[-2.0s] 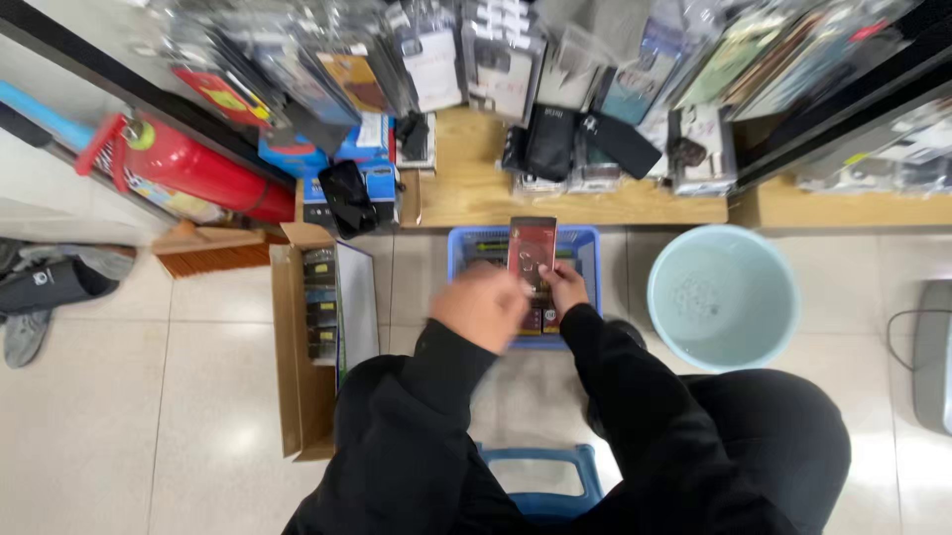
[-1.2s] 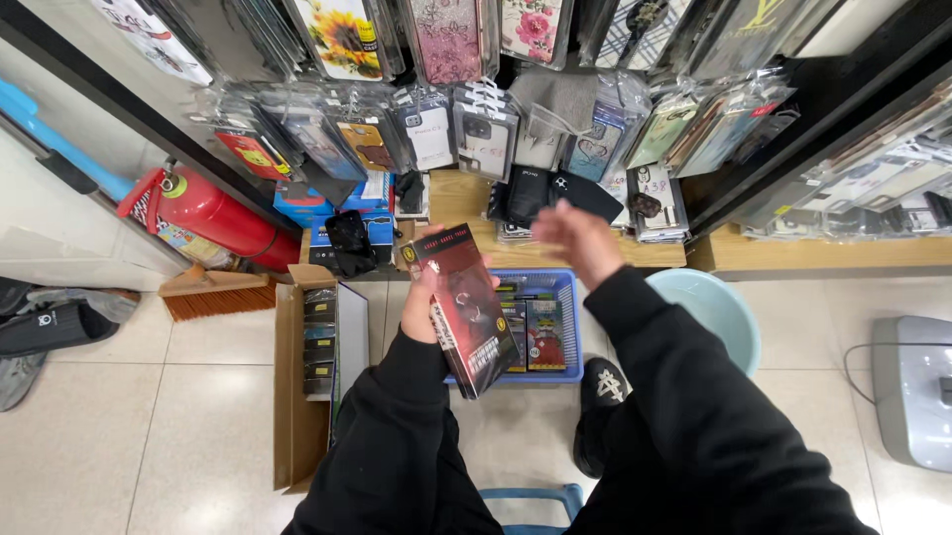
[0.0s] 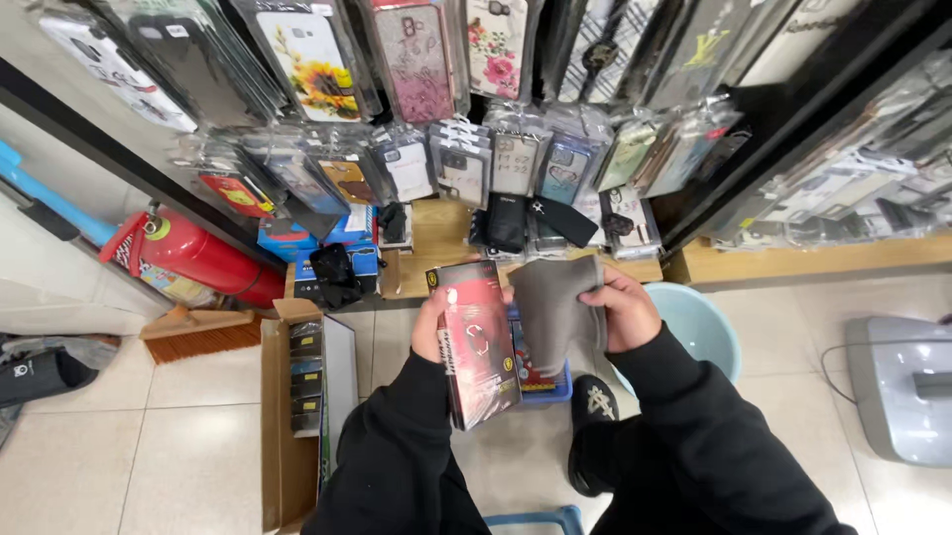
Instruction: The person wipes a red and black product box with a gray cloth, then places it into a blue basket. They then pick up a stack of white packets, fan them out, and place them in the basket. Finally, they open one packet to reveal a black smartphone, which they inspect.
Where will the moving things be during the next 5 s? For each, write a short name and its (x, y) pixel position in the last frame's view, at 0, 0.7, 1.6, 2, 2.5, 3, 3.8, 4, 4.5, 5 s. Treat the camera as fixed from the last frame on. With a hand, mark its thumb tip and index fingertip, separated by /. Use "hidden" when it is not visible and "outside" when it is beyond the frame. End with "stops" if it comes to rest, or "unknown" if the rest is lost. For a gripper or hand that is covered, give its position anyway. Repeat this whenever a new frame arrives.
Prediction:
red and black product box: (474, 342) (465, 365) (473, 355) (472, 349) (488, 347) (493, 354) (524, 397) (515, 376) (479, 345) (524, 397)
gray cloth: (558, 309) (532, 319) (488, 314) (492, 323) (488, 353) (556, 296) (528, 305) (548, 298) (484, 374) (530, 296)
left hand: (442, 291)/(475, 260) (424, 370)/(473, 284) (439, 283)/(476, 268) (432, 295)/(480, 277) (447, 310)/(483, 274) (441, 270)/(497, 282) (515, 329)/(533, 303) (483, 307)/(511, 281) (434, 306)/(477, 283) (538, 362)/(528, 314)
right hand: (582, 295)/(574, 273) (547, 311)/(550, 307) (521, 366)/(509, 361) (496, 374)/(478, 319) (477, 435)/(457, 367) (567, 301)/(564, 312) (530, 327)/(521, 270) (566, 289)/(543, 287) (471, 441)/(453, 381) (537, 315)/(525, 262)

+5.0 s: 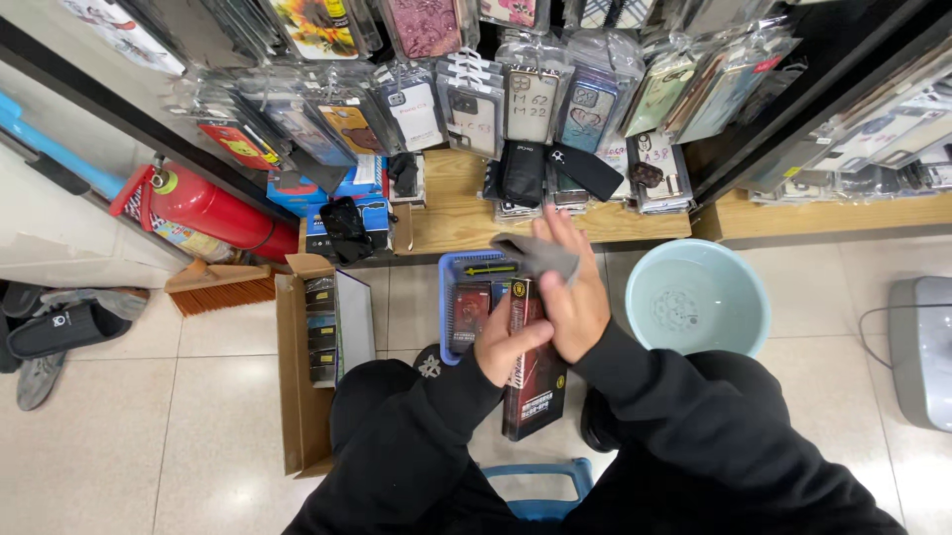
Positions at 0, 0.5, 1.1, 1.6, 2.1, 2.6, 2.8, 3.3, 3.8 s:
red and black product box: (534, 361) (466, 296) (522, 335) (450, 296) (527, 343) (440, 284) (488, 314) (539, 341) (495, 306)
gray cloth: (537, 257) (543, 354) (568, 271) (521, 374) (566, 276) (529, 347) (534, 303) (562, 251) (567, 295)
left hand: (550, 326)/(541, 275) (435, 270)/(430, 239) (514, 287)/(495, 252) (429, 259)/(415, 230) (523, 301)/(492, 262) (399, 249)/(377, 230) (453, 274)/(433, 245) (572, 339)/(481, 252) (479, 270)/(482, 257)
right hand: (547, 278)/(536, 220) (561, 401)/(514, 321) (572, 309)/(560, 241) (533, 406)/(495, 341) (572, 302)/(553, 243) (543, 371)/(503, 323) (542, 318)/(505, 293) (604, 255)/(581, 265) (575, 317)/(592, 298)

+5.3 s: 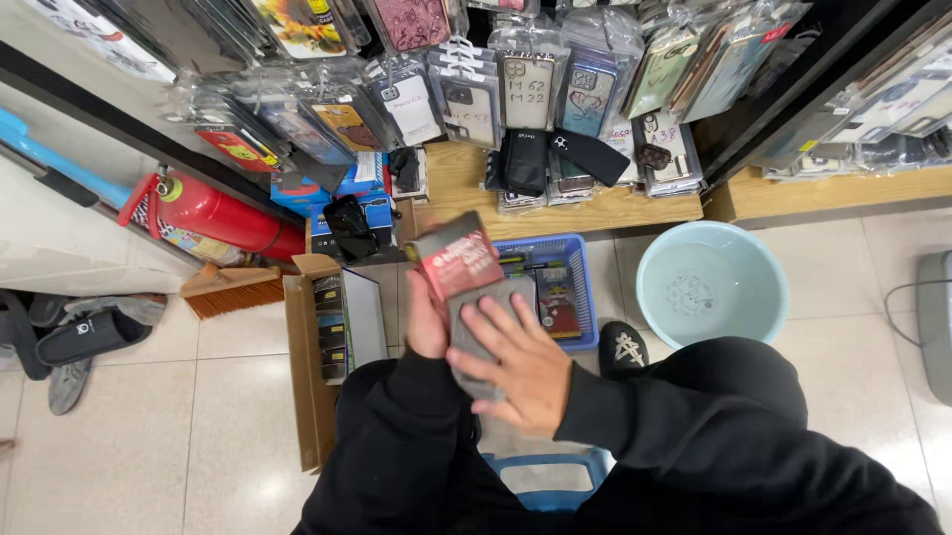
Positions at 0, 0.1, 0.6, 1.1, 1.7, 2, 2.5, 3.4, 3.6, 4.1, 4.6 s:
red and black product box: (467, 294) (484, 295) (546, 368) (461, 285) (547, 360) (497, 314) (455, 290) (452, 277) (469, 295) (524, 326) (461, 284)
gray cloth: (488, 330) (502, 314) (537, 264) (477, 350) (542, 240) (576, 244) (527, 377) (509, 351) (522, 342) (578, 236) (563, 234)
left hand: (412, 267)/(440, 224) (441, 270)/(475, 235) (533, 310)/(533, 267) (406, 261)/(458, 230) (565, 340)/(546, 270) (477, 295)/(504, 264) (437, 272)/(442, 249) (439, 261)/(424, 236) (466, 278)/(439, 240) (525, 300)/(496, 256) (448, 266)/(428, 239)
right hand: (473, 414)/(447, 355) (476, 398)/(453, 329) (553, 281)/(537, 230) (477, 418)/(449, 354) (573, 225)/(536, 221) (610, 217)/(585, 226) (533, 418)/(499, 342) (519, 419)/(485, 343) (523, 375)/(494, 315) (600, 218)/(584, 228) (555, 257)/(567, 222)

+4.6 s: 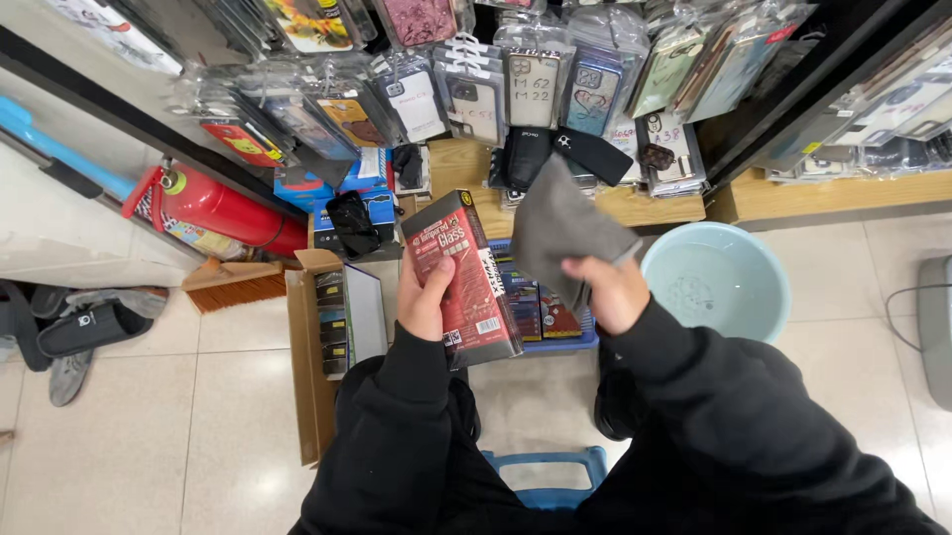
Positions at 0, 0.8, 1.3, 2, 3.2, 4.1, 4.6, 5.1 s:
red and black product box: (463, 279) (523, 314) (543, 314) (501, 293) (540, 313) (528, 329) (425, 268) (402, 251)
gray cloth: (565, 230) (573, 255) (591, 223) (504, 312) (572, 265) (565, 275) (562, 271) (511, 311)
left hand: (450, 261)/(430, 234) (534, 308)/(473, 242) (540, 293)/(508, 262) (451, 289)/(484, 250) (537, 357)/(535, 271) (532, 343)/(540, 288) (358, 255)/(424, 221) (365, 289)/(379, 224)
right hand: (557, 253)/(570, 218) (568, 281)/(540, 219) (631, 232)/(590, 200) (484, 374)/(475, 297) (610, 298)/(538, 264) (603, 305)/(534, 273) (564, 245)/(549, 242) (515, 292)/(506, 267)

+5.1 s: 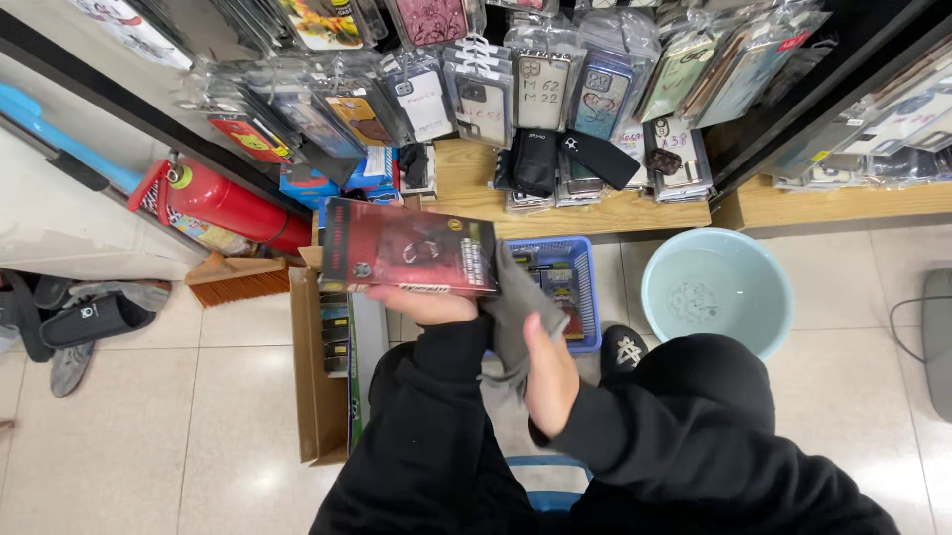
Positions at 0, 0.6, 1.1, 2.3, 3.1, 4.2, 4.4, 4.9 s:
red and black product box: (409, 251) (444, 291) (397, 242) (405, 271) (447, 284) (523, 314) (478, 268) (463, 255)
gray cloth: (518, 315) (543, 320) (519, 343) (539, 331) (570, 273) (613, 249) (603, 236) (513, 325)
left hand: (371, 289)/(386, 224) (450, 374)/(423, 235) (359, 268)/(364, 212) (483, 293)/(388, 224) (396, 298)/(476, 235) (505, 315)/(522, 264) (464, 258)/(455, 233) (423, 258)/(448, 236)
right hand: (522, 296)/(513, 270) (560, 274)/(511, 252) (537, 296)/(497, 292) (540, 275)/(516, 286) (587, 265)/(587, 268) (674, 205)/(624, 194) (674, 210)/(621, 185) (506, 397)/(479, 324)

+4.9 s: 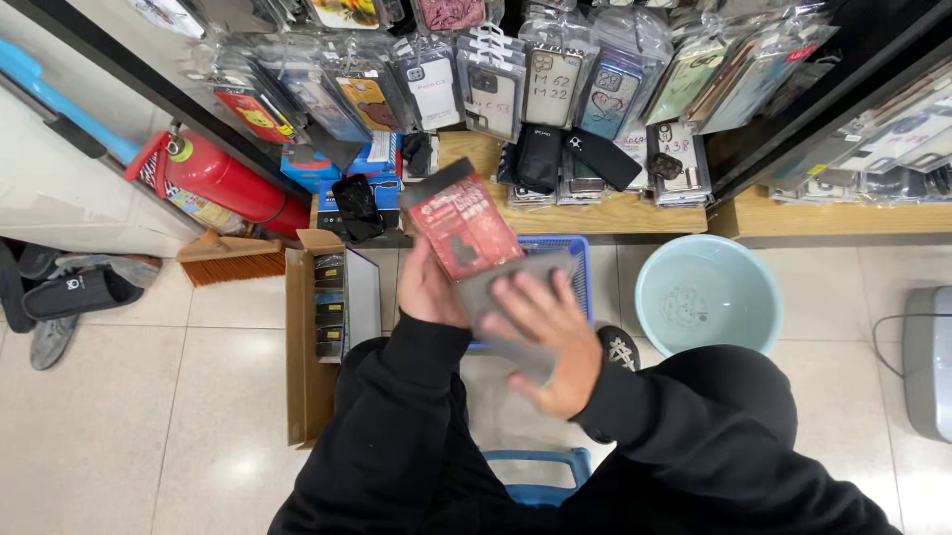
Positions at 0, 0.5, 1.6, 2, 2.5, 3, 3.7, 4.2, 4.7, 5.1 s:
red and black product box: (469, 241) (548, 340) (575, 327) (423, 254) (441, 262) (470, 224) (542, 243) stops
gray cloth: (518, 309) (559, 266) (615, 272) (639, 204) (565, 52) (557, 53) stops
left hand: (429, 241)/(454, 221) (528, 279)/(570, 263) (557, 369)/(576, 291) (397, 254)/(415, 216) (410, 237)/(450, 226) (519, 254)/(444, 200) (541, 281)/(535, 200) (540, 288)/(525, 198) (544, 282)/(522, 196) (538, 285)/(527, 211)
right hand: (507, 379)/(483, 308) (543, 302)/(542, 238) (637, 299)/(569, 258) (694, 169)/(657, 166) (604, 29)/(596, 31) (548, 159)/(529, 159) (576, 236)/(575, 220) (591, 215)/(573, 203) (575, 235)/(579, 206) (584, 238)/(556, 235)

